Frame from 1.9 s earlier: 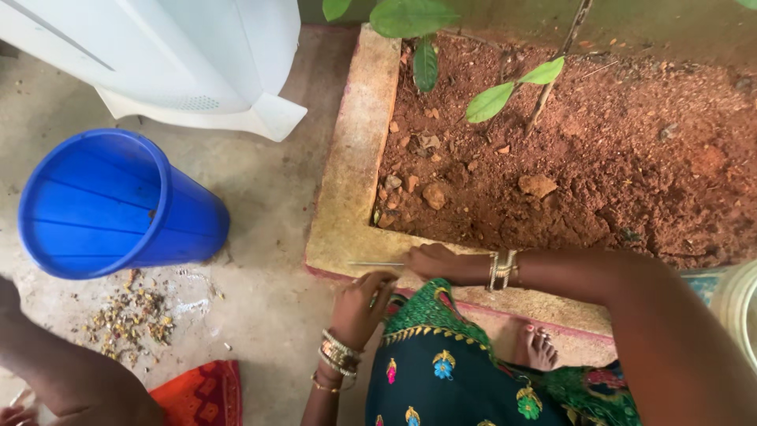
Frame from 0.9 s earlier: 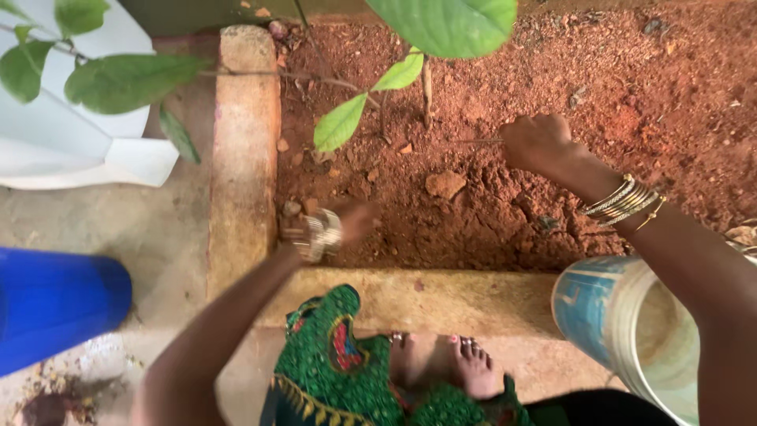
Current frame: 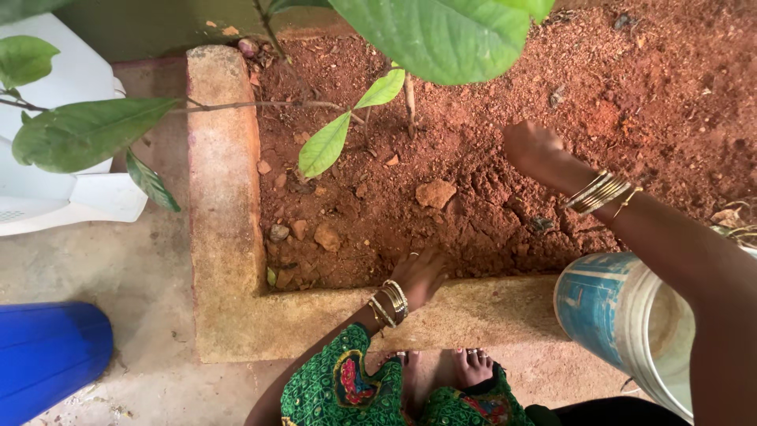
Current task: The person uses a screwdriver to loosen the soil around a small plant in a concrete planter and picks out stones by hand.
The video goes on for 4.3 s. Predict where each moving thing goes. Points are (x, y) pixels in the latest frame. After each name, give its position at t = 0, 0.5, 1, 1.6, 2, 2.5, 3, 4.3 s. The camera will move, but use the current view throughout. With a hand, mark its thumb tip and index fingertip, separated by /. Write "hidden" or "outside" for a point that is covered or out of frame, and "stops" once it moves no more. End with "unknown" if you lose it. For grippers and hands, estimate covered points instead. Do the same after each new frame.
green-handled screwdriver: hidden hidden hidden (454, 112) (443, 140) (445, 146) (439, 170) (416, 197)
left hand: (444, 279)/(447, 255) (424, 284)/(423, 253) (416, 270)/(415, 250) (412, 273)/(409, 256) (410, 272)/(406, 257) (406, 273)/(406, 257) (404, 273)/(403, 256) (397, 275)/(397, 263)
right hand: (515, 141)/(522, 144) (515, 171)/(515, 173) (505, 166)/(502, 158) (479, 128)/(465, 106) (467, 156)/(443, 129) (467, 161)/(445, 138) (462, 186)/(439, 160) (421, 218)/(424, 196)

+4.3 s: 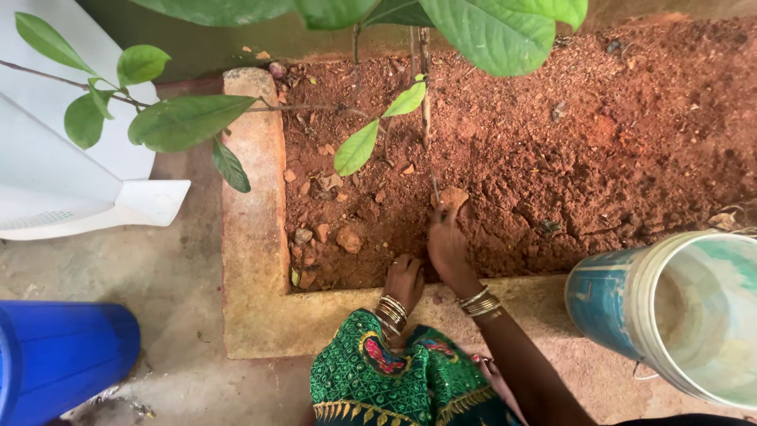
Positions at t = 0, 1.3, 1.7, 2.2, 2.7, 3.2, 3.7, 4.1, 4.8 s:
green-handled screwdriver: (438, 199) (444, 199) (443, 208) (441, 220) (434, 211) (437, 203) (437, 208) (447, 217) (430, 218)
left hand: (419, 273)/(420, 261) (417, 268)/(422, 259) (417, 269)/(421, 259) (416, 268)/(418, 259) (415, 268)/(419, 257) (413, 267)/(418, 258) (417, 257)/(421, 248) (405, 188)/(408, 170) (280, 208)/(280, 203)
right hand: (442, 218)/(445, 198) (448, 206)/(456, 211) (442, 187)/(447, 196) (447, 229)/(445, 225) (442, 218)/(438, 218) (438, 206)/(435, 193) (438, 213)/(433, 200) (451, 224)/(451, 209) (433, 228)/(433, 214)

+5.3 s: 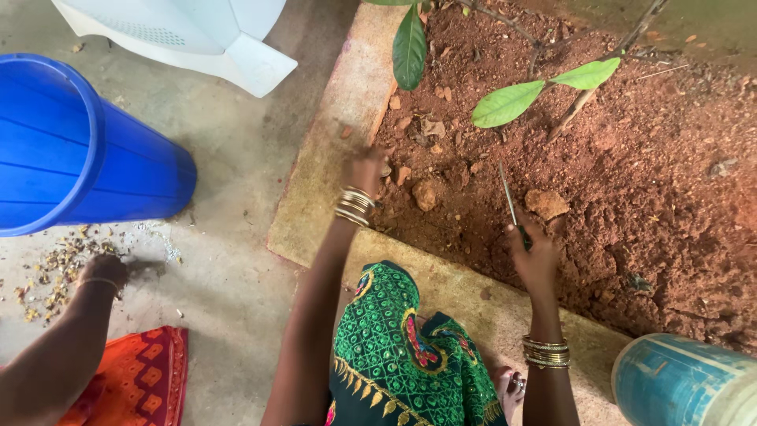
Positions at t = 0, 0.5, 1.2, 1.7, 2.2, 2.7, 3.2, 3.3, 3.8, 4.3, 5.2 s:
green-handled screwdriver: (513, 219) (501, 221) (485, 219) (484, 218) (468, 213) (455, 214) stops
small reddish-brown stone: (403, 175) (403, 175) (403, 175) (408, 174) (347, 138) (340, 138) stops
left hand: (375, 149)/(372, 151) (388, 177)/(385, 161) (387, 168)/(389, 163) (402, 169)/(401, 167) (346, 136)/(345, 123) (393, 159)/(390, 157) (392, 165)/(391, 152) (395, 170)/(388, 164) (387, 178)/(383, 163) (390, 174)/(386, 163) (385, 143)/(351, 112)
right hand: (512, 226)/(519, 210) (500, 229)/(505, 213) (485, 226)/(488, 207) (484, 224)/(487, 207) (467, 221)/(470, 209) (455, 224)/(458, 216) stops

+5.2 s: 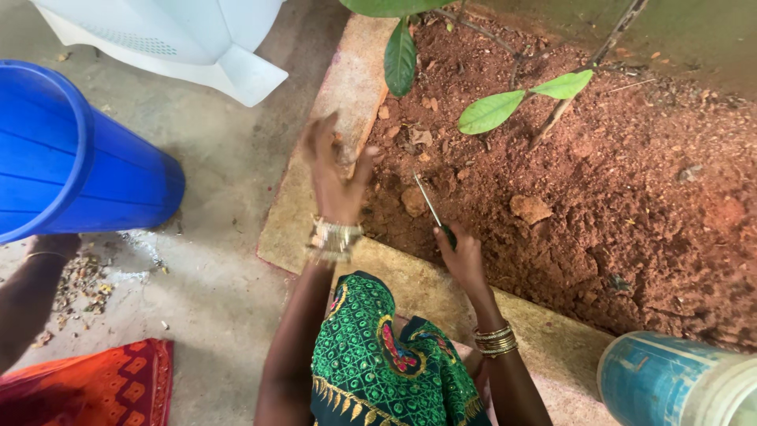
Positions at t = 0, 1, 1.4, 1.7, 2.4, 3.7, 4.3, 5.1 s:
green-handled screwdriver: (438, 222) (429, 256) (429, 238) (434, 232) (453, 224) (449, 224) (443, 226) (441, 232)
round tan stone: (414, 201) (414, 201) (414, 201) (414, 201) (407, 197) (339, 172) (333, 171) (333, 171)
left hand: (371, 149)/(338, 119) (492, 389)/(542, 395) (501, 343)/(539, 342) (498, 367)/(532, 369) (411, 202)/(419, 187) (350, 181)/(331, 159) (372, 194)/(381, 177) (372, 196)/(375, 184)
right hand: (439, 230)/(443, 222) (427, 259)/(444, 247) (429, 248)/(439, 242) (434, 243)/(438, 232) (453, 231)/(458, 217) (449, 234)/(450, 221) (444, 234)/(445, 227) (442, 241)/(442, 232)

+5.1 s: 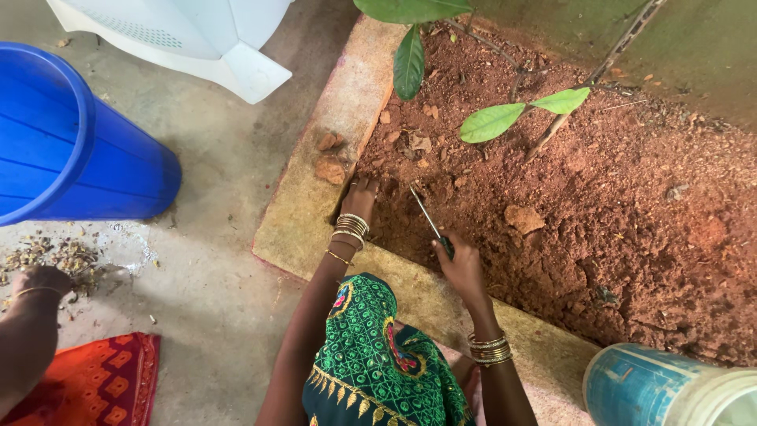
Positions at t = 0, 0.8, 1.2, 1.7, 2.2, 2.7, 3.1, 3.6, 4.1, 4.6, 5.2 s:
green-handled screwdriver: (438, 234) (455, 231) stops
left hand: (369, 195)/(372, 183) (367, 189)/(375, 179) (369, 191)/(373, 179) (359, 202)/(365, 184) (360, 219)/(362, 198) (361, 211)/(358, 199) (361, 210)/(362, 196) (359, 202)/(364, 190) (303, 188)/(343, 186) (331, 191)/(349, 209) (339, 193)/(351, 215)
right hand: (438, 243)/(438, 234) (418, 220)/(420, 209) (386, 203)/(387, 181) (384, 197)/(379, 175) (381, 192)/(380, 182) (390, 198)/(381, 182) (382, 200)/(373, 193) (384, 195)/(380, 187) (376, 217)/(363, 211) (372, 202)/(368, 196) (346, 187)/(342, 182)

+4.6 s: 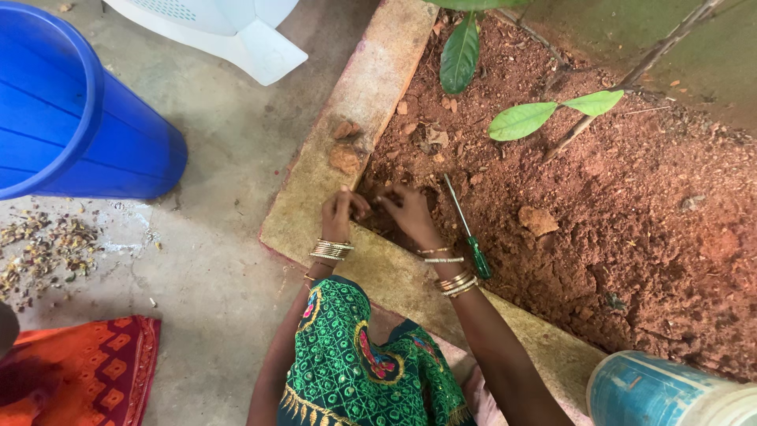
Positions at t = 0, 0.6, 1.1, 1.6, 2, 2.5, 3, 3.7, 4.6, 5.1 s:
small orange pebble: (402, 108) (402, 108) (402, 108) (402, 103) (362, 112) stops
left hand: (341, 188)/(359, 207) (349, 191)/(361, 213) (365, 196)/(358, 208) (363, 195)/(366, 208) (364, 193)/(368, 206) (364, 192)/(364, 205) (364, 193)/(368, 204) (370, 196)/(371, 205) (456, 225)/(460, 207) (459, 224)/(468, 206)
right hand: (383, 200)/(379, 194) (357, 184)/(353, 179) (403, 115)/(412, 94) (398, 110)/(402, 97) (363, 117)/(363, 98) (448, 109)/(448, 89) (451, 113)/(446, 98) (447, 140)/(451, 137) (472, 219)/(470, 212) (477, 225)/(477, 214)

